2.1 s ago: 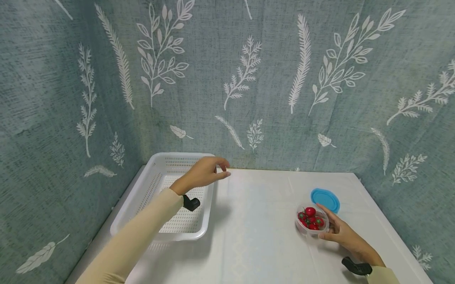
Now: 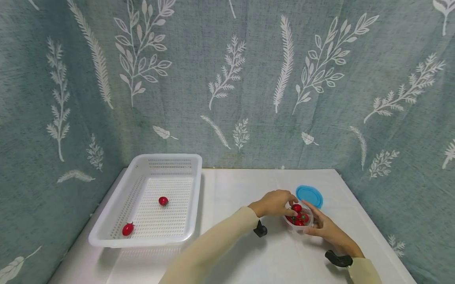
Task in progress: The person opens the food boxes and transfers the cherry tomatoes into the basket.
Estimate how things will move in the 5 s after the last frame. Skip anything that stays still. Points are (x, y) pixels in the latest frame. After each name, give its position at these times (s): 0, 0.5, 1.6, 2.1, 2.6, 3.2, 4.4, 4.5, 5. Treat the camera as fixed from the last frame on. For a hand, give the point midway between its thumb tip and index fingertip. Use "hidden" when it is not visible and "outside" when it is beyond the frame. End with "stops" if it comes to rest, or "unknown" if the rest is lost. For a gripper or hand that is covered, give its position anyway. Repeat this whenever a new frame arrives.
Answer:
red cherry tomato: (296, 208) (296, 212) (291, 204) (279, 193) (265, 187) (237, 179) (182, 191) (179, 193) (168, 196)
left hand: (291, 210) (290, 215) (286, 205) (275, 196) (262, 189) (232, 182) (179, 193) (175, 195) (165, 198)

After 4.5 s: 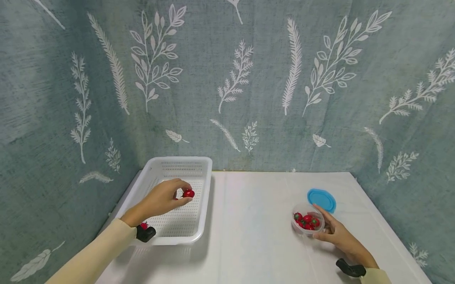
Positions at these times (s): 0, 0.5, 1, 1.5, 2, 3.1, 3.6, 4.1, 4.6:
red cherry tomato: (189, 193) (179, 197) (196, 206) stops
left hand: (185, 196) (176, 198) (175, 190) (202, 180) (239, 184) (305, 215) (305, 223) (305, 224) (309, 223)

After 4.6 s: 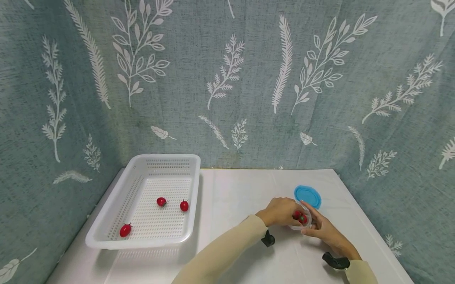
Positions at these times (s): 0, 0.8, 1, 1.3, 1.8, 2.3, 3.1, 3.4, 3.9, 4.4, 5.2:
red cherry tomato: (303, 219) (302, 215) (302, 214) (301, 211) (298, 204) (290, 191) (254, 182) (236, 183) (206, 189) (186, 197) (173, 197)
left hand: (297, 220) (297, 218) (296, 216) (294, 213) (292, 206) (285, 193) (249, 187) (231, 188) (202, 192) (183, 201) (169, 200)

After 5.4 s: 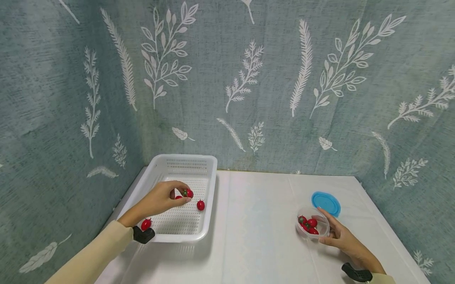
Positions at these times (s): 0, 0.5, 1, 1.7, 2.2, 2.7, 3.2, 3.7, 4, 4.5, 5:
clear plastic food box: (312, 225) (313, 225) (313, 224) (309, 224) (302, 223) (298, 224) stops
left hand: (186, 196) (182, 192) (186, 188) (216, 183) (232, 185) (256, 194) (281, 205) (287, 215) (290, 217) (291, 222) (289, 224)
right hand: (311, 220) (312, 219) (311, 220) (308, 220) (300, 219) (296, 219) stops

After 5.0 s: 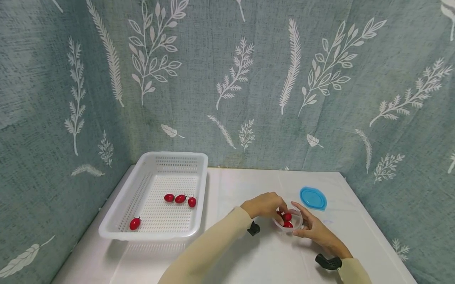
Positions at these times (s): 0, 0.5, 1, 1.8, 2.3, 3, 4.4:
red cherry tomato: (288, 225) (288, 225) (288, 225) (288, 225) (288, 225) (291, 223) (281, 184)
left hand: (279, 219) (278, 219) (280, 220) (283, 221) (282, 225) (284, 222) (277, 184)

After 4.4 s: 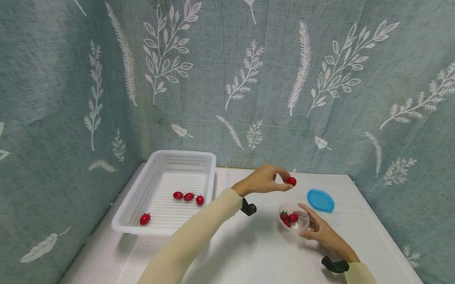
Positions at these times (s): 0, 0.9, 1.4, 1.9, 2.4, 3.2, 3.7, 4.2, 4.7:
red cherry tomato: (291, 181) (256, 176) (234, 176) (212, 176) (196, 186) (167, 225) stops
left hand: (284, 184) (251, 180) (228, 180) (206, 180) (192, 190) (191, 189) (216, 184) (242, 188) (258, 194)

